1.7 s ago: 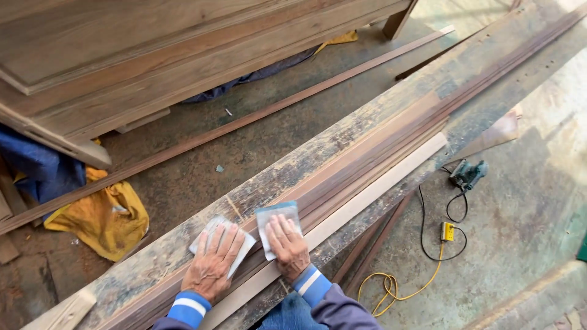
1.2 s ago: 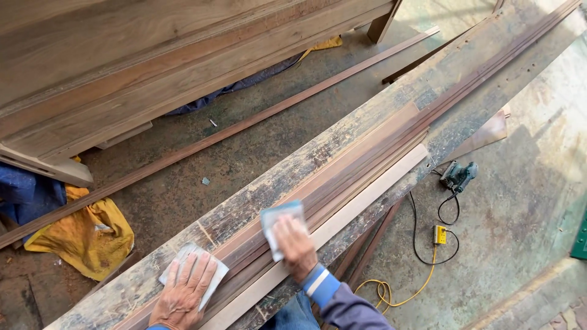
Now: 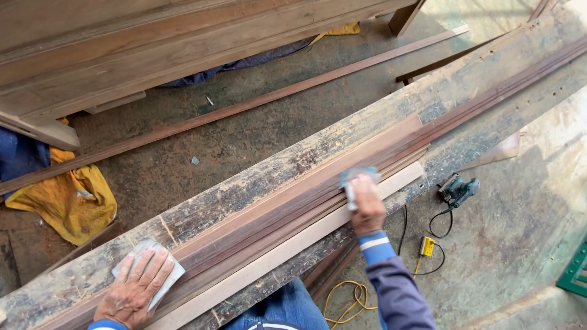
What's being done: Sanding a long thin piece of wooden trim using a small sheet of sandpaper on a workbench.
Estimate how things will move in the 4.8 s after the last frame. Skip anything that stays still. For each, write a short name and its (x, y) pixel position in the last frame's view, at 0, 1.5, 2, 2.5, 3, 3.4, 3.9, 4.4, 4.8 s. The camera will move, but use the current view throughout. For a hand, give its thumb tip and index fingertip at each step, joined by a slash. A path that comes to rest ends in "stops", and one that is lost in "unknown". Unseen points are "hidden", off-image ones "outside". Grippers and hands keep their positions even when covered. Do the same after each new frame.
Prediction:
blue-edged folded sandpaper: (358, 183) (334, 184) (317, 196) (320, 197) (364, 173) (381, 164) (372, 164) (374, 162) (317, 192)
grey sandpaper sheet: (149, 270) (173, 234) stops
long dark grooved wooden trim: (280, 216) (261, 226) (249, 234) (248, 234) (260, 223) (264, 222) (263, 221) (263, 222) (260, 224)
left hand: (159, 289)/(170, 260) (197, 230)/(174, 218) (198, 228)/(174, 216) (197, 228)/(174, 216) (198, 228)/(177, 214) (198, 229)/(179, 214) (197, 226)/(178, 213) (199, 229)/(179, 215) (195, 228)/(174, 214)
right hand: (350, 191)/(353, 180) (337, 196)/(328, 185) (318, 205)/(315, 197) (322, 205)/(318, 198) (361, 183)/(361, 174) (383, 172)/(377, 162) (369, 174)/(371, 164) (371, 176)/(370, 164) (322, 202)/(315, 193)

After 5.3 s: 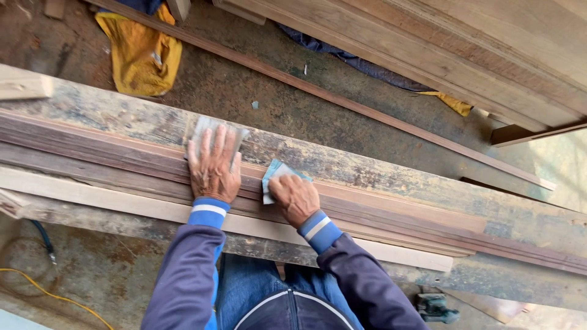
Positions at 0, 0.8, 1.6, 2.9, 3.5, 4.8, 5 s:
blue-edged folded sandpaper: (280, 180) (210, 182) (312, 214) (270, 210) (355, 222) (347, 216) (402, 230)
grey sandpaper sheet: (217, 140) (142, 133) (142, 135) (140, 133) (237, 155) (243, 157) (243, 158)
long dark grooved wooden trim: (271, 193) (222, 194) (209, 191) (209, 194) (269, 206) (290, 208) (287, 208)
left hand: (238, 157)/(231, 130) (161, 156)/(158, 125) (162, 157)/(159, 127) (159, 157)/(160, 128) (253, 172)/(251, 146) (261, 172)/(258, 147) (261, 173)/(258, 147)
right hand: (281, 197)/(278, 186) (204, 195)/(203, 185) (304, 222)/(303, 211) (260, 223)/(266, 208) (348, 226)/(354, 226) (344, 226)/(346, 215) (393, 237)/(395, 225)

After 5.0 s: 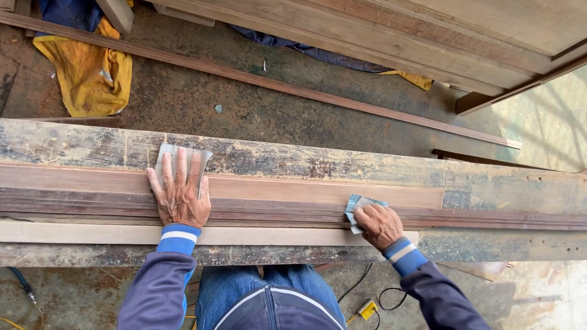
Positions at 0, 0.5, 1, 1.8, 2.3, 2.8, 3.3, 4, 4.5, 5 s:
blue-edged folded sandpaper: (361, 212) (391, 214) (391, 216) (264, 203) (226, 212) (220, 210) (157, 203) (169, 198) (204, 194) (196, 196)
grey sandpaper sheet: (182, 168) (181, 170) (180, 169) (180, 166) (182, 166) outside outside outside outside outside
long dark grooved wooden trim: (238, 211) (241, 211) (243, 211) (215, 208) (153, 207) (110, 208) (53, 203) (50, 199) (55, 201) (74, 199)
left hand: (205, 179)/(197, 154) (204, 180)/(196, 155) (203, 179)/(196, 155) (206, 178)/(190, 152) (207, 179)/(189, 154) outside outside (4, 166)/outside (2, 164)/outside outside
right hand: (354, 220)/(354, 208) (382, 222)/(389, 216) (382, 224)/(386, 217) (265, 220)/(261, 209) (231, 226)/(223, 219) (225, 225)/(214, 216) (159, 213)/(145, 201) (175, 209)/(165, 202) (208, 205)/(195, 197) (205, 213)/(188, 195)

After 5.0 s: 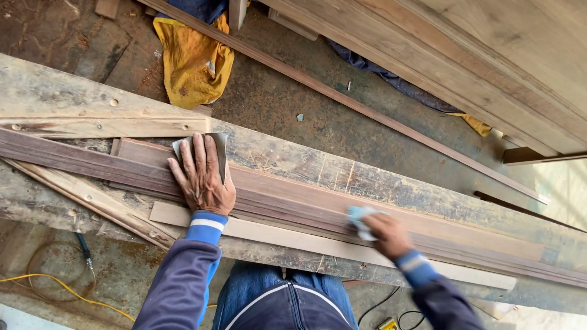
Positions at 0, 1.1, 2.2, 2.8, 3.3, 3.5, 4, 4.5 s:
blue-edged folded sandpaper: (362, 221) (335, 221) (234, 199) (253, 196) (303, 214) (223, 190) (235, 197) (220, 198)
grey sandpaper sheet: (202, 154) (201, 156) (99, 117) (98, 115) (95, 114) (95, 115) (96, 117) (28, 96)
long dark grooved wooden trim: (293, 212) (312, 221) (242, 199) (238, 199) (235, 198) (235, 197) (225, 198) (226, 199)
left hand: (227, 166)/(207, 138) (226, 165)/(208, 140) (130, 135)/(106, 102) (127, 131)/(103, 99) (124, 134)/(98, 99) (125, 134)/(100, 100) (126, 136)/(97, 100) (57, 107)/(22, 71)
right hand: (365, 236)/(359, 219) (342, 235)/(338, 222) (241, 215)/(232, 201) (260, 210)/(248, 197) (304, 222)/(298, 213) (226, 209)/(218, 191) (240, 207)/(231, 195) (229, 210)/(218, 196)

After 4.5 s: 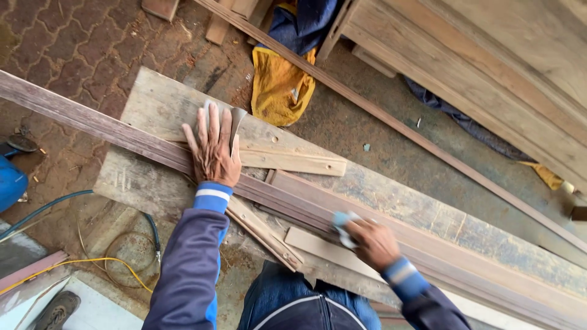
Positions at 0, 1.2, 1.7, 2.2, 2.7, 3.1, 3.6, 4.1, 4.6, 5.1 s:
blue-edged folded sandpaper: (347, 228) (264, 194) (281, 198) (358, 235) (415, 240) (389, 241) (327, 226) (278, 198) (264, 177) (320, 205)
grey sandpaper sheet: (222, 126) (211, 122) (212, 123) (211, 122) (211, 121) (205, 121) (210, 124) stops
long dark grooved wooden trim: (367, 234) (366, 232) (363, 230) (364, 233) (367, 235) (366, 237) (339, 224) (335, 222) (343, 224) (345, 226)
left hand: (236, 135)/(225, 107) (231, 136)/(216, 111) (232, 138)/(217, 111) (231, 132)/(218, 110) (228, 133)/(216, 111) (224, 134)/(212, 112) (228, 136)/(218, 115) stops
right hand: (353, 241)/(347, 227) (273, 204)/(261, 190) (282, 213)/(278, 193) (362, 241)/(357, 230) (419, 250)/(420, 237) (380, 256)/(381, 242) (325, 239)/(325, 225) (280, 215)/(273, 195) (260, 186)/(261, 182) (314, 217)/(315, 206)

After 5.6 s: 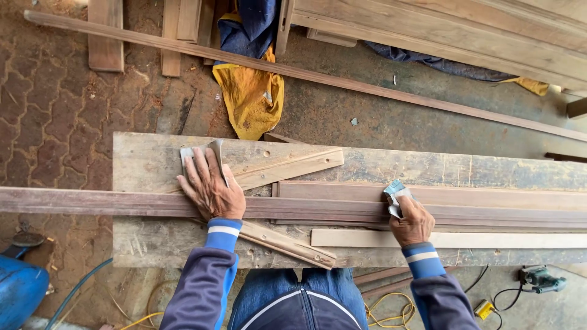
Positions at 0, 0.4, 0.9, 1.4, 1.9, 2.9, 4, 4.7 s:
blue-edged folded sandpaper: (397, 197) (296, 209) (446, 201) (442, 200) (442, 201) (437, 200) (299, 209) (341, 212)
grey sandpaper sheet: (202, 160) (204, 161) (288, 192) (269, 209) (352, 208) (143, 201) stops
long dark grooved wooden trim: (367, 212) (370, 213) (362, 211) (357, 208) (356, 208) (353, 212) (349, 218) (347, 218)
left hand: (227, 165)/(208, 149) (227, 166)/(210, 149) (290, 211)/(306, 187) (268, 223)/(300, 211) (346, 221)/(374, 210) (176, 201)/(154, 181) (184, 195)/(161, 180) (184, 198)/(164, 183)
right hand: (385, 203)/(388, 199) (299, 224)/(293, 210) (442, 200)/(449, 211) (439, 198)/(445, 210) (439, 200)/(444, 212) (429, 200)/(434, 203) (305, 222)/(296, 210) (340, 226)/(331, 216)

